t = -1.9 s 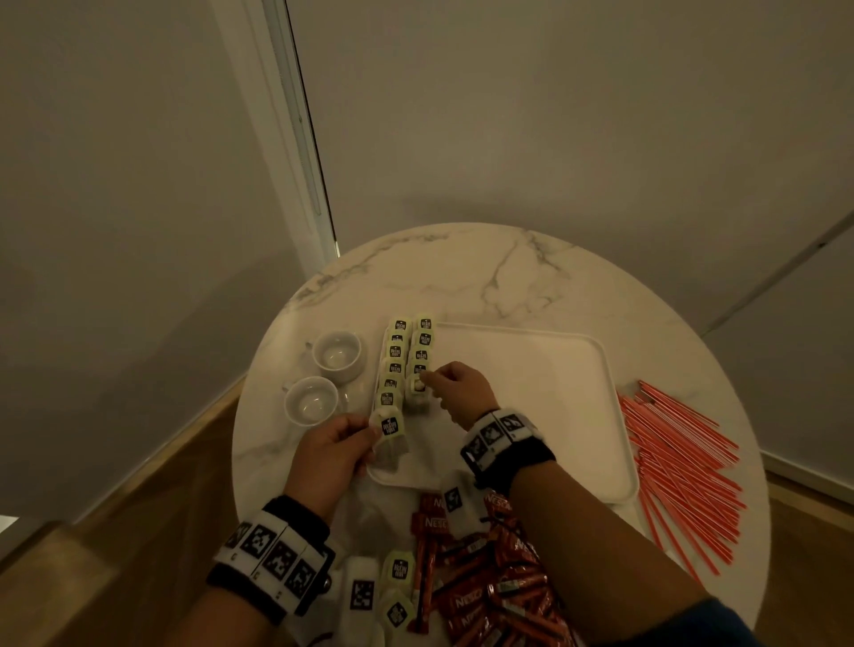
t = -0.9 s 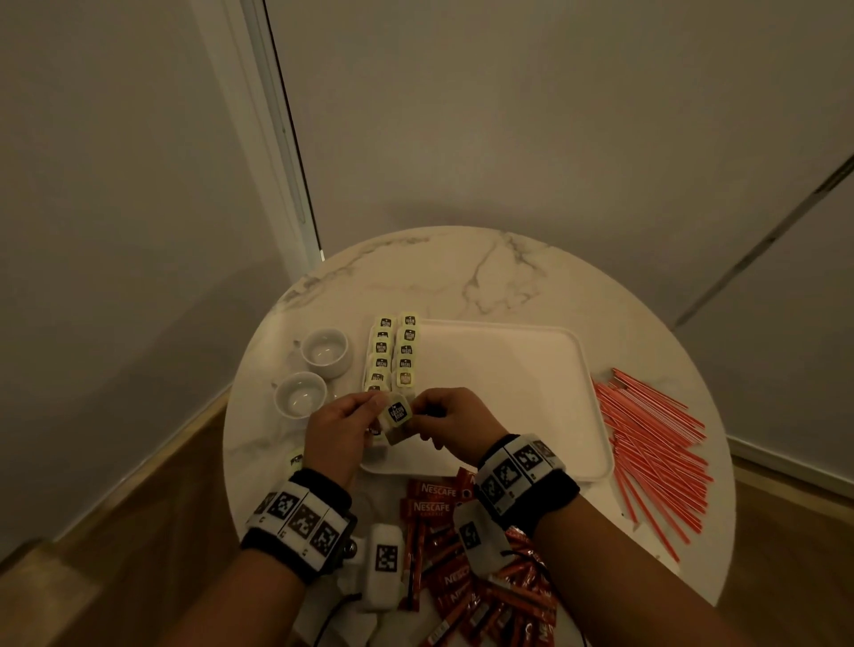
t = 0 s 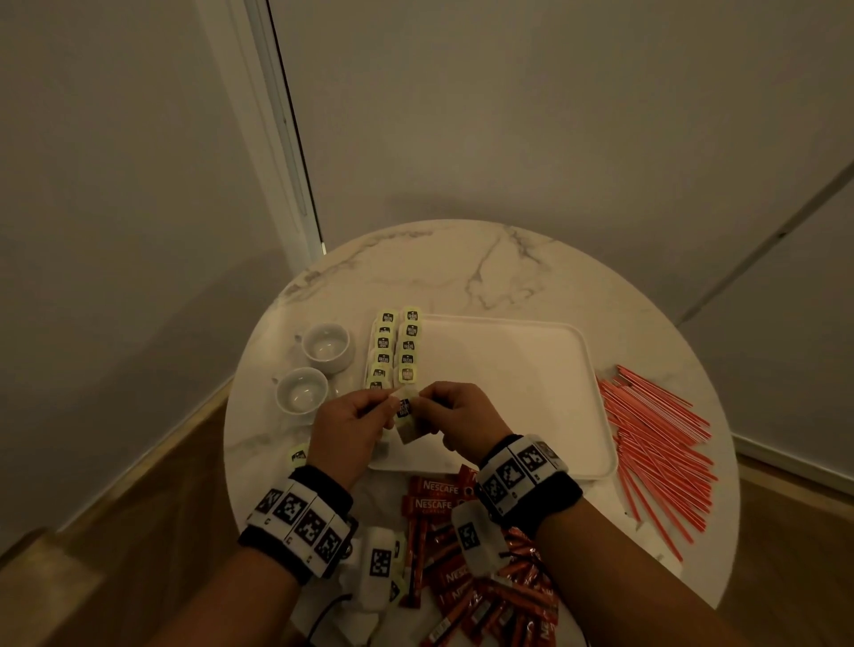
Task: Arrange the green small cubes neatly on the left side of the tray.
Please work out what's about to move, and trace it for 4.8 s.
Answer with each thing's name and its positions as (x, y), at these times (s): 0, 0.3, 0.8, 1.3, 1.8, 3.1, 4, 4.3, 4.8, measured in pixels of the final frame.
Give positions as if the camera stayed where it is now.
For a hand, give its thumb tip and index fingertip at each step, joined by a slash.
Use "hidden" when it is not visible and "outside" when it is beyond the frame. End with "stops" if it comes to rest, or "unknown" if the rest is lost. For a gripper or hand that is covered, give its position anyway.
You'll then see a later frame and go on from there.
green-tagged tea bag: (408, 415) (407, 418) (407, 396) stops
green-tagged tea bag: hidden hidden hidden hidden hidden hidden (321, 541) (329, 528) (327, 451)
left hand: (392, 395)/(399, 389) (399, 404)/(395, 390) (378, 429)/(382, 417) (384, 444)/(397, 433) (380, 458)/(393, 445) (398, 452)/(394, 429) (328, 551)/(340, 507) (337, 527)/(332, 525) (343, 453)/(353, 453)
right hand: (416, 399)/(412, 409) (411, 409)/(410, 417) (408, 397)/(413, 404) (407, 396)/(424, 386) (407, 415)/(422, 402) (397, 411)/(408, 393) (371, 569)/(362, 523) (356, 574)/(351, 510) (400, 492)/(388, 479)

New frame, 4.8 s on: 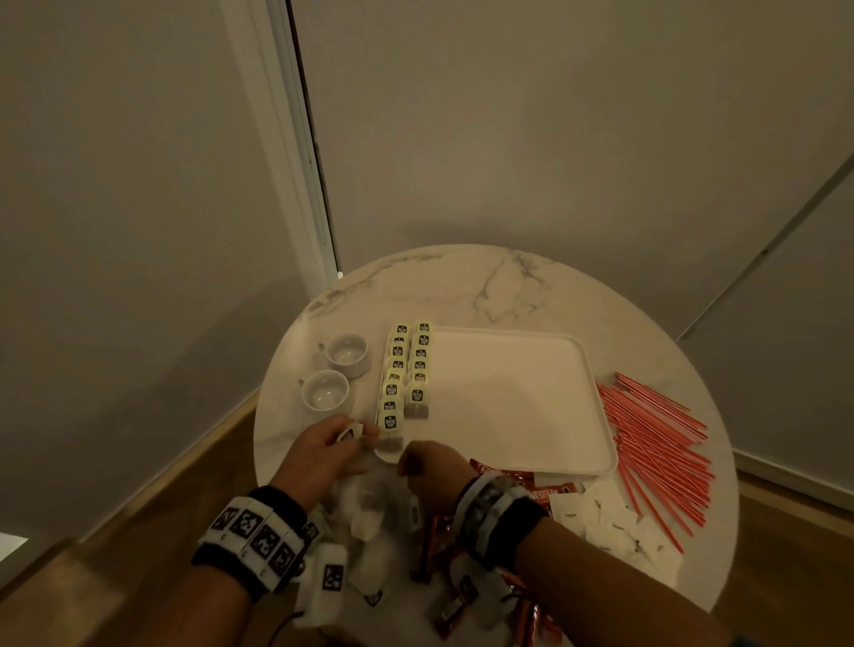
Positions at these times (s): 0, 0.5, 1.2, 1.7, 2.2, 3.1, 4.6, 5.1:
green-tagged tea bag: hidden (449, 434) (438, 399) (434, 407) (431, 426) (416, 411) hidden hidden
green-tagged tea bag: (350, 435) (408, 422) (398, 411) (400, 408) (381, 456) (389, 449) (434, 397) (435, 444)
left hand: (363, 437)/(372, 437) (449, 427)/(440, 414) (437, 408)/(434, 407) (423, 399)/(429, 408) (402, 455)/(408, 444) (391, 441)/(401, 442) (434, 396)/(442, 390) (444, 422)/(453, 409)
right hand: (414, 479)/(402, 469) (447, 381)/(435, 388) (445, 400)/(435, 382) (439, 388)/(428, 375) (435, 427)/(440, 426) (433, 414)/(437, 404) (464, 373)/(463, 384) (480, 370)/(479, 385)

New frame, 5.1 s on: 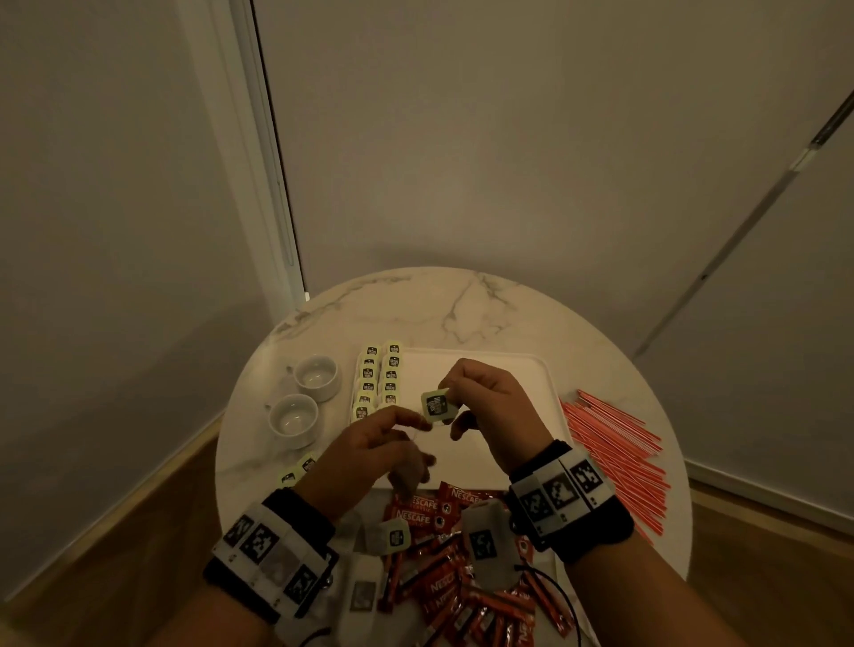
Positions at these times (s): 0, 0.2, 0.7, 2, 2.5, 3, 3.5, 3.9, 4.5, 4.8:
green-tagged tea bag: (407, 467) (413, 463) (459, 392) (382, 388) (416, 424) (415, 430) (399, 413) (404, 418) (416, 422) (414, 419)
left hand: (416, 444)/(425, 432) (425, 426)/(432, 434) (398, 420)/(415, 410) (363, 367)/(380, 367) (410, 399)/(419, 404) (414, 401)/(420, 408) (388, 404)/(406, 403) (393, 403)/(409, 400) (410, 411)/(424, 398) (398, 412)/(414, 394)
right hand: (450, 392)/(449, 407) (446, 401)/(446, 416) (467, 380)/(463, 389) (416, 471)/(403, 432) (421, 393)/(403, 378) (406, 374)/(402, 367) (402, 417)/(407, 412) (416, 429)/(412, 426) (424, 415)/(429, 413) (416, 427)/(425, 413)

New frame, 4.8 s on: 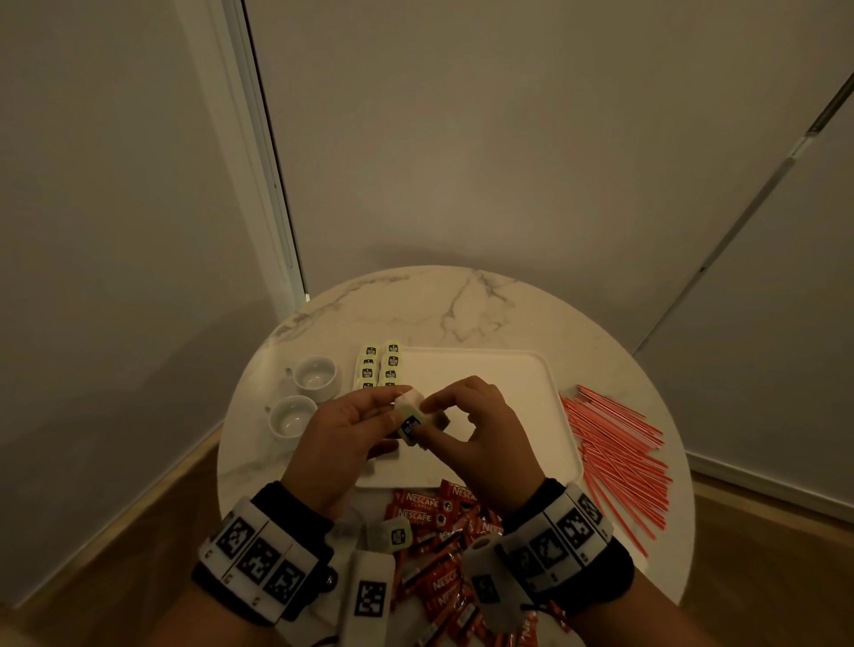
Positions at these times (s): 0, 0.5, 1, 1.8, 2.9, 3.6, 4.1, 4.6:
green-tagged tea bag: (411, 418) (419, 422) (420, 439) (422, 431) (403, 443) (389, 458) (388, 451) (388, 451)
left hand: (395, 411)/(411, 393) (410, 412)/(425, 397) (422, 434)/(432, 402) (418, 422)/(422, 384) (413, 456)/(401, 423) (359, 476)/(370, 463) (362, 487)/(375, 451) (362, 486)/(374, 454)
right hand: (412, 425)/(422, 411) (425, 418)/(426, 418) (416, 429)/(420, 431) (429, 416)/(430, 418) (405, 427)/(410, 430) (389, 443)/(391, 443) (392, 437)/(392, 434) (399, 434)/(401, 426)

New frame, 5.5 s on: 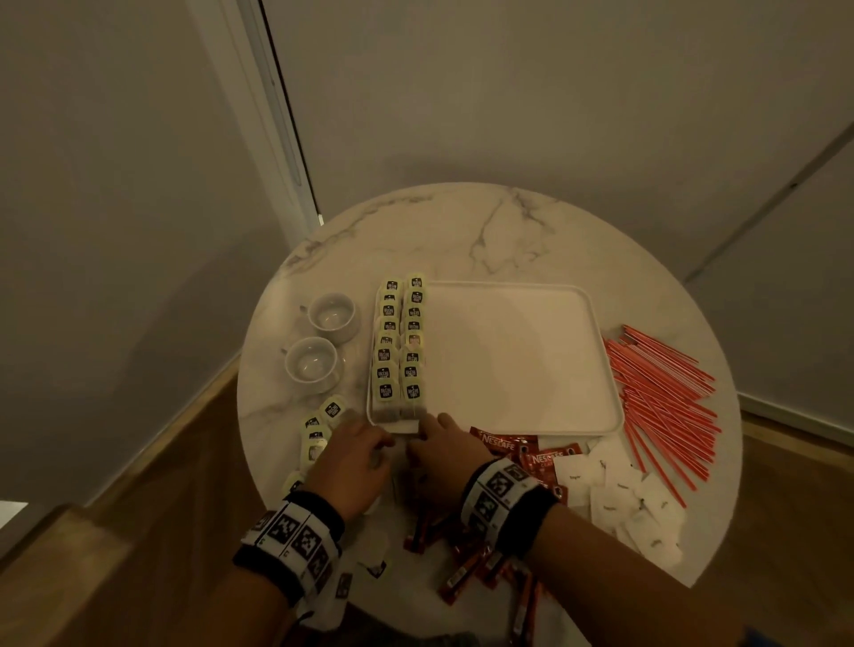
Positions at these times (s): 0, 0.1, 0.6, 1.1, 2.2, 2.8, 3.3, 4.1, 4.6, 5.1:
green-tagged tea bag: (423, 480) (423, 480) (426, 480) (470, 397) (438, 286) stops
green-tagged tea bag: hidden hidden hidden hidden hidden hidden hidden hidden (373, 389) (404, 356)
green-tagged tea bag: (334, 410) (334, 410) (334, 410) (334, 410) (334, 410) (334, 410) (334, 410) (334, 410) (350, 442) (350, 448)
green-tagged tea bag: hidden hidden hidden hidden hidden hidden hidden hidden (332, 411) (355, 399)
left hand: (387, 458)/(394, 442) (393, 465)/(401, 441) (433, 473)/(419, 452) (481, 423)/(470, 399) (416, 427)/(423, 409) (371, 438)/(377, 410) (361, 433)/(368, 422) (356, 414)/(330, 403) (354, 410)/(350, 414) (361, 364)/(357, 342)
right hand: (411, 478)/(411, 453) (411, 477)/(412, 455) (455, 452)/(457, 448) (473, 396)/(479, 407) (452, 290)/(452, 277) (443, 296)/(441, 290) (443, 296)/(439, 292) (394, 370)/(396, 363) (371, 400)/(364, 370) (414, 365)/(398, 354)

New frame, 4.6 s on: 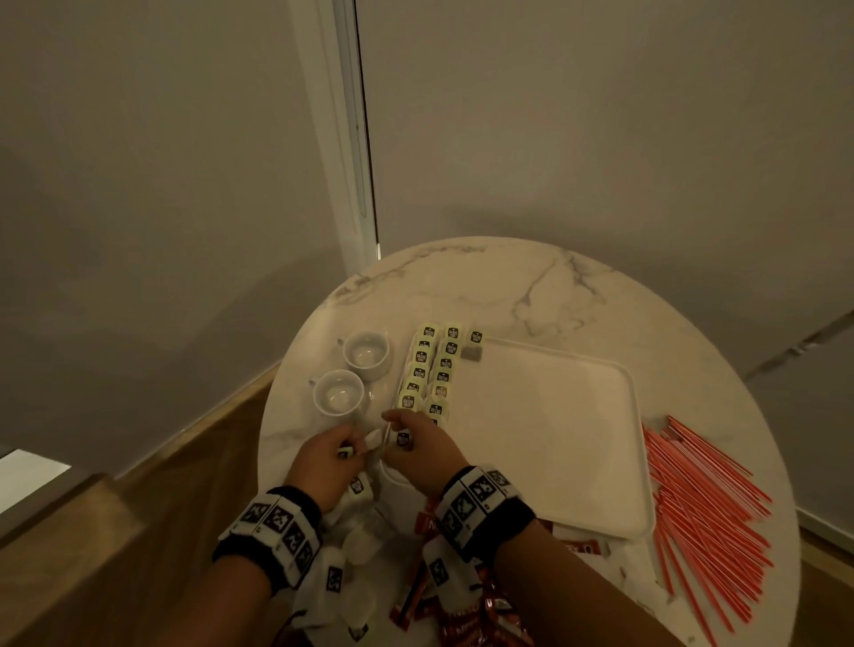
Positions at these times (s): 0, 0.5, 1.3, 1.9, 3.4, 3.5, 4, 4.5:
green-tagged tea bag: (390, 438) (424, 414) (433, 433) (435, 430) (452, 412) (453, 415) (459, 415) (461, 420)
green-tagged tea bag: (356, 488) (352, 500) (446, 532) stops
green-tagged tea bag: (346, 452) (367, 449) (392, 478) hidden hidden hidden hidden hidden
left hand: (367, 455)/(362, 459) (380, 414)/(380, 391) (417, 404)/(434, 418) (418, 428)/(422, 433) (450, 434)/(440, 427) (451, 437)/(442, 432) (455, 437)/(443, 434) (461, 434)/(438, 443)
right hand: (385, 449)/(384, 416) (432, 425)/(418, 411) (450, 444)/(461, 424) (456, 434)/(455, 431) (467, 419)/(469, 426) (468, 421)/(469, 426) (473, 420)/(474, 427) (476, 427)/(477, 434)

